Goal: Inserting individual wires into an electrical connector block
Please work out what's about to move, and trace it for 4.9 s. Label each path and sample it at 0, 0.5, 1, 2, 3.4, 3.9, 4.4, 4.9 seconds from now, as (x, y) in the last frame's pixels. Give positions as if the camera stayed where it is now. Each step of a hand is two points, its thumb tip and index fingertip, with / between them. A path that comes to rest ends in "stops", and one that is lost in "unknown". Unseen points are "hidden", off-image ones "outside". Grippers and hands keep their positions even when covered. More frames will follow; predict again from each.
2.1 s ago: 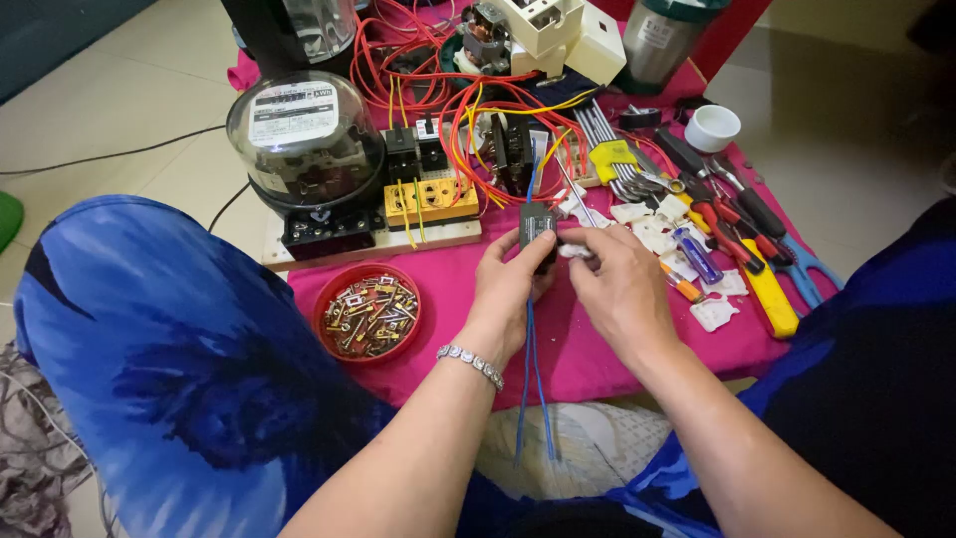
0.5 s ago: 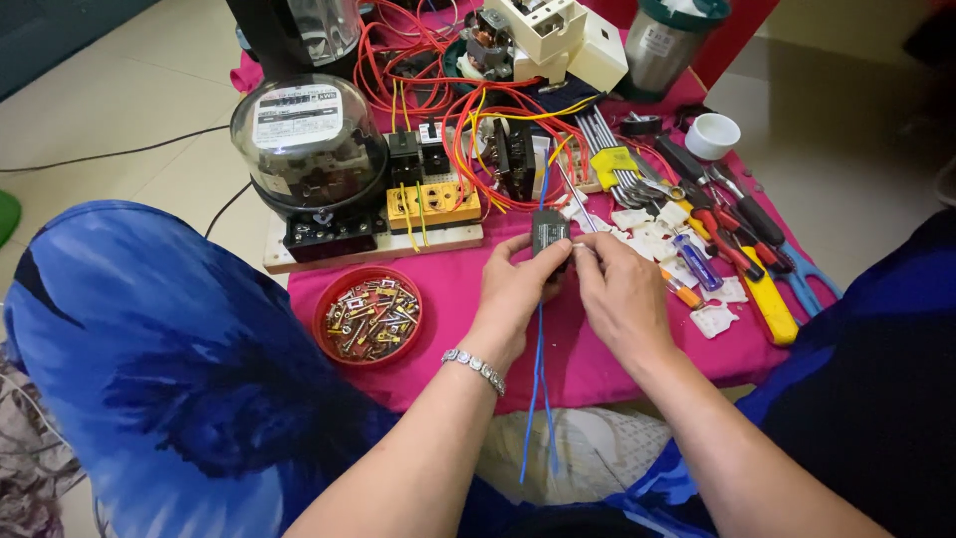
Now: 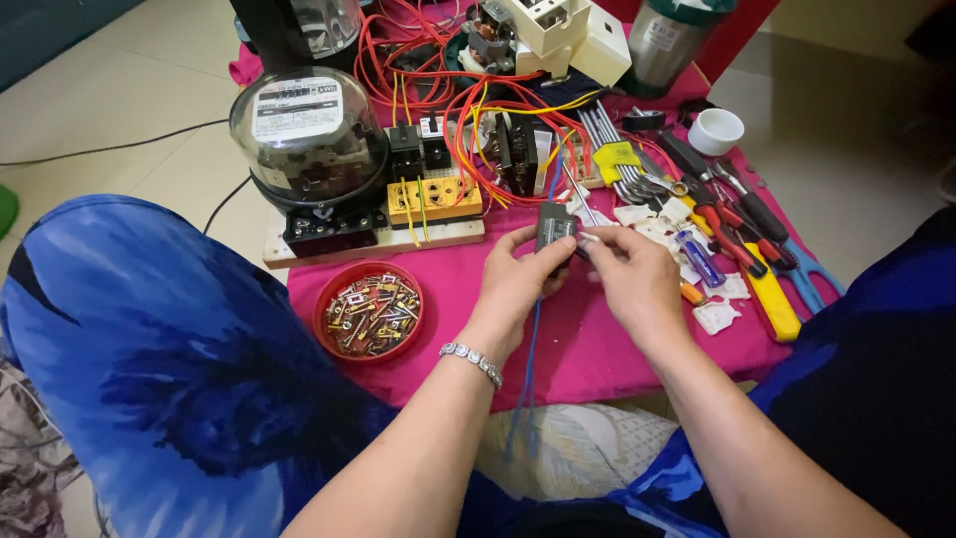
black connector block with blue wires: (556, 230) (553, 231) (538, 226) (546, 226) (570, 244) (567, 245) (557, 248) (548, 230)
small white tissue wad: (587, 238) hidden hidden (574, 248) (592, 231) (585, 226) (572, 232) (547, 251)
left hand: (571, 241)/(535, 233) (572, 246)/(535, 229) (551, 239)/(515, 223) (557, 237)/(526, 228) (563, 230)/(556, 231) (552, 226)/(568, 245) (547, 237)/(554, 250) (525, 228)/(535, 239)
right hand: (593, 250)/(586, 233) (578, 251)/(577, 245) (584, 269)/(584, 259) (579, 254)/(578, 252) (598, 241)/(599, 221) (591, 235)/(594, 218) (580, 241)/(581, 225) (553, 260)/(553, 242)

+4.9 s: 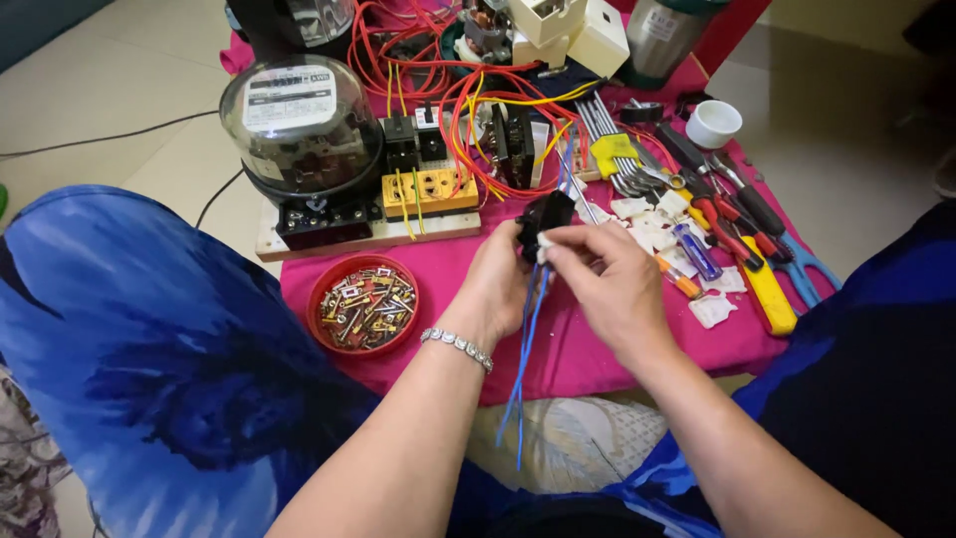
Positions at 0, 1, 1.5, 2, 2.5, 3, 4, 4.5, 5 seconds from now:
black connector block with blue wires: (545, 224) (550, 239) (558, 248) (549, 236) (540, 228) (540, 227) (540, 236) (549, 245) (561, 256)
small white tissue wad: (544, 245) (558, 233) (571, 220) (572, 230) (543, 243) (539, 239) (558, 237) (570, 228) (581, 220)
left hand: (521, 222)/(532, 233) (539, 204)/(560, 246) (551, 207)/(572, 249) (535, 200)/(560, 241) (526, 197)/(553, 237) (530, 203)/(548, 242) (531, 203)/(550, 243) (544, 208)/(555, 249) (561, 219)/(567, 261)
right hand: (549, 255)/(550, 237) (567, 240)/(567, 223) (578, 226)/(579, 208) (576, 237)/(577, 223) (545, 249)/(545, 234) (543, 248)/(541, 232) (560, 246)/(561, 232) (572, 239)/(574, 225) (584, 226)/(583, 214)

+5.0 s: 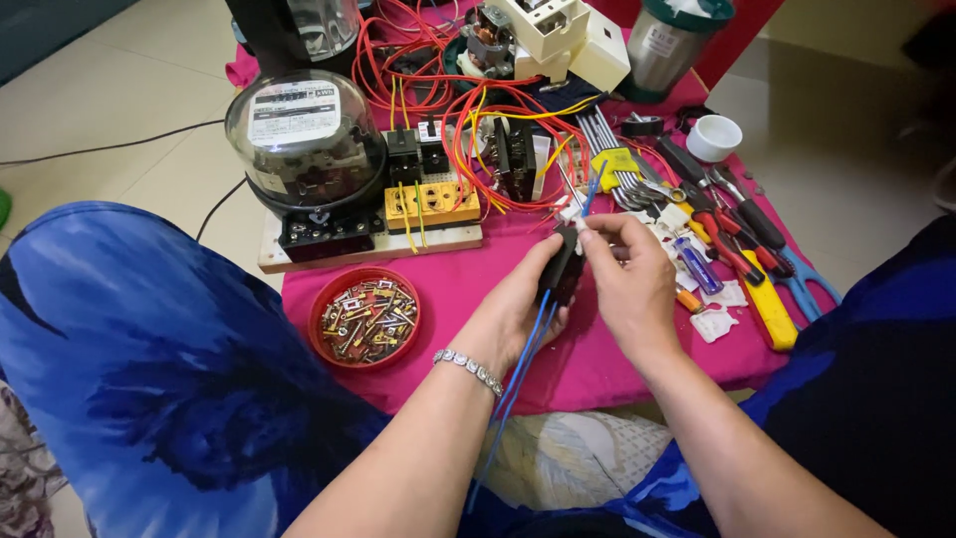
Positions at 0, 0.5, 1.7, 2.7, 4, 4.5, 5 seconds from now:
black connector block with blue wires: (562, 266) (561, 263) (551, 249) (543, 240) (536, 228) stops
small white tissue wad: (581, 230) (580, 232) (570, 252) (554, 265) (546, 264) (541, 261) (541, 255)
left hand: (562, 229)/(567, 271) (558, 228)/(570, 267) (548, 214)/(562, 256) (536, 208)/(545, 246) (539, 223)/(536, 241) (519, 211)/(530, 232) (510, 205)/(530, 224)
right hand: (584, 237)/(583, 225) (586, 237)/(587, 225) (574, 251)/(566, 250) (557, 264)/(550, 260) (546, 266)/(546, 251) stops

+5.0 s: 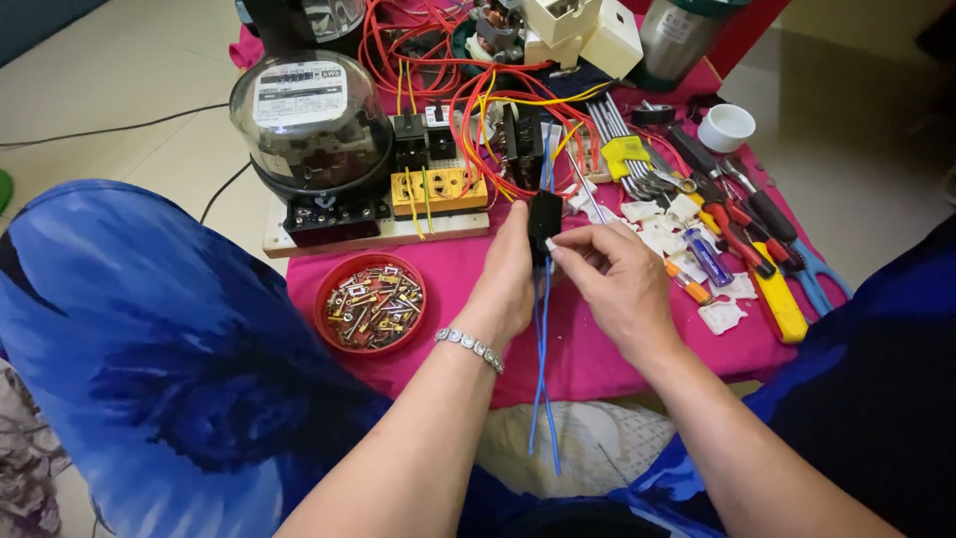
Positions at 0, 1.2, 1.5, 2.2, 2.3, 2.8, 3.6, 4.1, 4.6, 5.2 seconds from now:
black connector block with blue wires: (545, 223) (506, 195) (507, 195) (506, 191) (510, 186) (542, 167) (596, 253) (603, 257) (611, 265) (591, 240)
small white tissue wad: (551, 245) hidden hidden hidden hidden hidden hidden (631, 212) hidden hidden
left hand: (519, 194)/(539, 214) (542, 187)/(503, 190) (543, 188)/(509, 188) (542, 188)/(510, 185) (547, 186)/(504, 176) (545, 156)/(554, 165) (622, 271)/(602, 255) (627, 274)/(614, 261) (635, 289)/(622, 266) (621, 253)/(594, 232)
right hand: (553, 255)/(555, 241) (550, 270)/(551, 273) (550, 267)/(548, 275) (547, 263)/(548, 273) (557, 261)/(555, 267) (645, 200)/(628, 203) (633, 213)/(637, 221) (635, 208)/(643, 215) (635, 218)/(645, 220) (624, 212)/(618, 210)

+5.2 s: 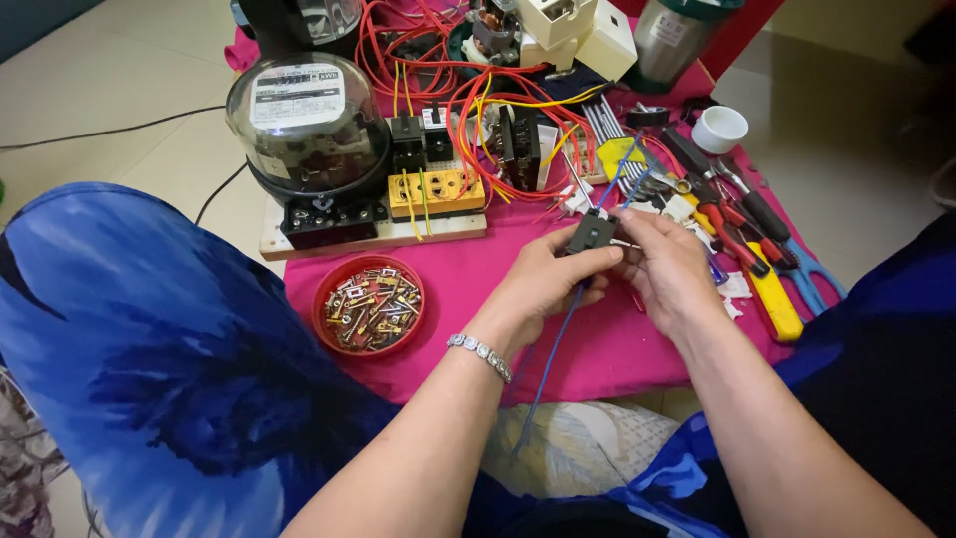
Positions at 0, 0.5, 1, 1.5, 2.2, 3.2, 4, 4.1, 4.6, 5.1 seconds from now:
black connector block with blue wires: (590, 241) (600, 235) (609, 240) (603, 248) (601, 245) (598, 232) (506, 187) (504, 187) (526, 187) (574, 236)
small white tissue wad: hidden hidden hidden (627, 212) hidden hidden hidden hidden hidden (587, 199)
left hand: (621, 254)/(593, 233) (631, 248)/(618, 239) (635, 257)/(623, 250) (633, 267)/(610, 243) (633, 263)/(603, 238) (614, 249)/(583, 221) (527, 189)/(491, 178) (524, 188)/(492, 177) (537, 179)/(526, 180) (569, 199)/(575, 224)
right hand: (623, 213)/(617, 210) (650, 189)/(617, 195) (665, 184)/(613, 191) (639, 202)/(633, 206) (627, 207)/(614, 214) (624, 204)/(614, 215) (636, 236)/(635, 226) (623, 238)/(619, 229) (588, 238)/(579, 226) (596, 212)/(593, 202)

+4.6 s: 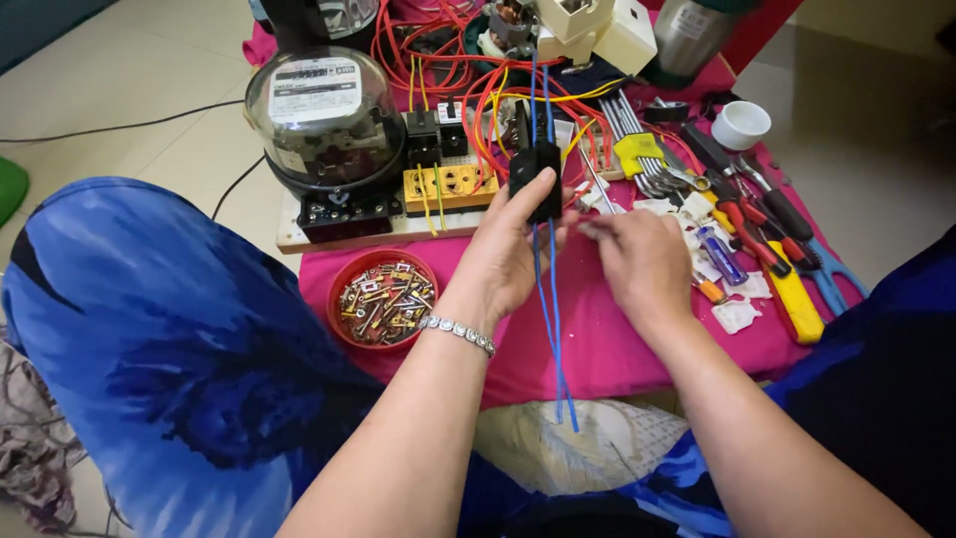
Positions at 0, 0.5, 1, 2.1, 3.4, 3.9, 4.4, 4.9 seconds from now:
black connector block with blue wires: (536, 181) (584, 231) (576, 230) (574, 239) (568, 234) (561, 222) (587, 228) (569, 223)
small white tissue wad: hidden (598, 193) (593, 208) hidden (571, 219) (560, 233) (637, 202) (576, 221)
left hand: (547, 173)/(536, 174) (579, 193)/(585, 219) (570, 201)/(572, 227) (575, 201)/(579, 227) (565, 201)/(573, 229) (560, 194)/(562, 223) (577, 201)/(580, 227) (553, 193)/(559, 204)
right hand: (598, 233)/(590, 221) (607, 207)/(604, 196) (596, 229)/(594, 214) (584, 227)/(583, 217) (584, 233)/(578, 218) (568, 246)/(565, 230) (639, 209)/(640, 198) (586, 236)/(588, 218)

